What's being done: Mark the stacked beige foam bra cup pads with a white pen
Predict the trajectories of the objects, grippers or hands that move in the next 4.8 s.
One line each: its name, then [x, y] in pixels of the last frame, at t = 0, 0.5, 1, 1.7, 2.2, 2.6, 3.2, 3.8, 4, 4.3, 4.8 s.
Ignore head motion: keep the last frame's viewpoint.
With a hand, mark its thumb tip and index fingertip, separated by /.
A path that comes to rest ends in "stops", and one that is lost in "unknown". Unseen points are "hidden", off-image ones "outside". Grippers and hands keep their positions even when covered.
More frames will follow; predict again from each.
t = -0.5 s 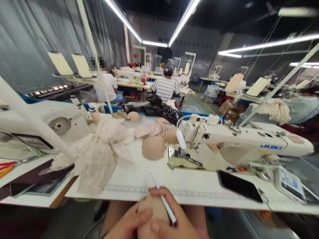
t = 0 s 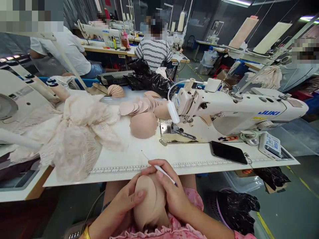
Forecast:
white pen with purple end: [160, 169] [162, 166] [173, 183] [167, 163] [175, 165] [171, 173] [167, 175] [160, 186] [190, 177] [180, 160] [178, 161]
thick stack of beige foam pads: [150, 200] [149, 201] [138, 177] [150, 192] [142, 185] [146, 186] [145, 183] [143, 179] [144, 183] [137, 185] [139, 185]
left hand: [144, 186]/[153, 168] [137, 175]/[145, 165] [122, 160]/[137, 155] [140, 168]/[147, 159] [130, 162]/[146, 154] [135, 163]/[150, 159] [127, 163]/[142, 158] [126, 160]/[147, 155] [125, 171]/[139, 154] [122, 182]/[128, 161] [125, 177]/[135, 156]
right hand: [157, 170]/[149, 165] [160, 164]/[150, 159] [160, 180]/[158, 179] [170, 167]/[160, 159] [167, 169]/[165, 157] [160, 176]/[159, 166] [159, 174]/[156, 173] [148, 189]/[149, 178] [177, 167]/[171, 163] [181, 154]/[175, 161] [181, 154]/[176, 164]

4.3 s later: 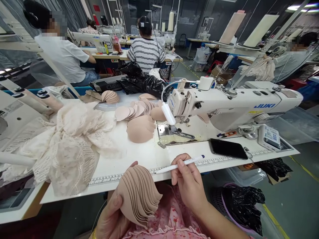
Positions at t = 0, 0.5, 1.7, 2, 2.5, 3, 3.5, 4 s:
white pen with purple end: [179, 165] [177, 167] [173, 174] [172, 175] [174, 176] [171, 180] [169, 182] [167, 185]
left hand: [122, 194]/[128, 168] [124, 187]/[134, 164] [125, 188]/[137, 161] [126, 188]/[137, 162] [127, 188]/[136, 162] [128, 189]/[137, 163] [128, 186]/[140, 165] [129, 186]/[140, 165]
right hand: [179, 159]/[175, 166] [179, 159]/[175, 169] [172, 170]/[167, 178] [171, 172]/[165, 180] [172, 174]/[166, 182] [169, 177]/[162, 185] [167, 179]/[160, 187] [166, 183]/[159, 191]

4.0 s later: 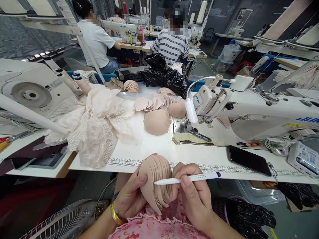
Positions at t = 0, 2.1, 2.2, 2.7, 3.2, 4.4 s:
white pen with purple end: [187, 179] [191, 157] [195, 156] [192, 157] [188, 162] [190, 167]
thick stack of beige foam pads: [156, 183] [147, 174] stops
left hand: [147, 171]/[156, 154] [136, 173]/[141, 153] [136, 174]/[142, 153] [137, 173]/[143, 152] [136, 172]/[144, 153] [139, 172]/[147, 153]
right hand: [186, 177]/[178, 182] [194, 147]/[186, 158] [197, 146]/[188, 158] [191, 149]/[185, 160] [188, 154]/[182, 165] [186, 159]/[182, 170]

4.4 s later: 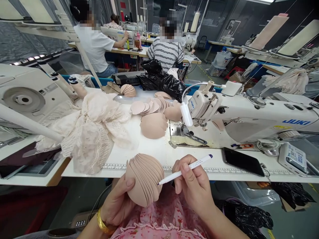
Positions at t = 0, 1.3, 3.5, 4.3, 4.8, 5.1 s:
white pen with purple end: [185, 170] [181, 171] [186, 138] [188, 157] stops
thick stack of beige foam pads: [144, 179] [146, 177] [147, 91] [144, 90] stops
stack of beige foam pads: [154, 125] [154, 125] [154, 125] [153, 125] [151, 128] [151, 141]
left hand: [135, 177]/[144, 157] [138, 174]/[143, 154] [152, 81]/[148, 78] [148, 133]/[151, 115] [140, 136]/[147, 119] [136, 144]/[138, 140]
right hand: [182, 162]/[178, 174] [177, 165]/[173, 175] [178, 154]/[173, 142] [158, 138]/[160, 115] [160, 134]/[159, 119] [163, 142]/[165, 142]

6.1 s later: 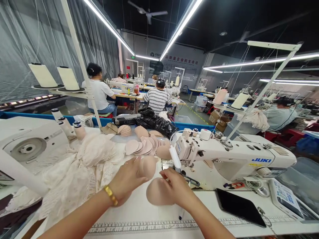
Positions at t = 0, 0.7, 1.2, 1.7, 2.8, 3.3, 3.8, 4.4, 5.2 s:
white pen with purple end: [181, 213] [181, 213] [181, 213] [181, 213] [181, 213] [182, 205] [182, 219] [183, 213] [200, 211]
stack of beige foam pads: [159, 192] [159, 192] [159, 192] [159, 192] outside outside outside outside outside
small bunch of beige foam pads: [147, 167] [143, 168] [143, 168] [141, 173] hidden hidden hidden hidden hidden
left hand: [146, 177]/[142, 158] [132, 174]/[136, 161] [135, 169]/[133, 166] [131, 173]/[126, 172] unknown
right hand: [164, 179]/[160, 178] [154, 167]/[152, 161] [150, 163]/[152, 162] [155, 171]/[156, 171] outside/[145, 223] [193, 200]/[188, 203] [183, 209]/[169, 206] [178, 207]/[168, 204] [194, 207]/[187, 215]

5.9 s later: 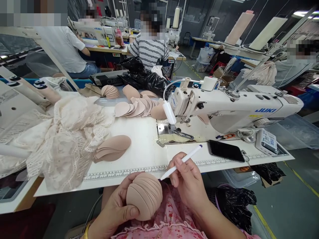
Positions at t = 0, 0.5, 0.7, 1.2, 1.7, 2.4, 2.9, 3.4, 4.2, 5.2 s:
white pen with purple end: [181, 163] [179, 165] [178, 168] [175, 172] [175, 173] [174, 173] [173, 176] [177, 173] [159, 193] [173, 158]
stack of beige foam pads: [145, 196] [144, 195] [144, 195] [144, 194] [143, 194] [143, 192] [144, 192] [143, 192] [138, 172] [136, 183]
right hand: [176, 158]/[171, 170] [173, 162]/[169, 173] [173, 164]/[169, 176] [169, 169]/[165, 180] [170, 169]/[165, 181] [168, 172]/[163, 183] [169, 174]/[163, 182] [169, 172]/[160, 172] [144, 187]/[151, 165] [168, 152]/[167, 160]

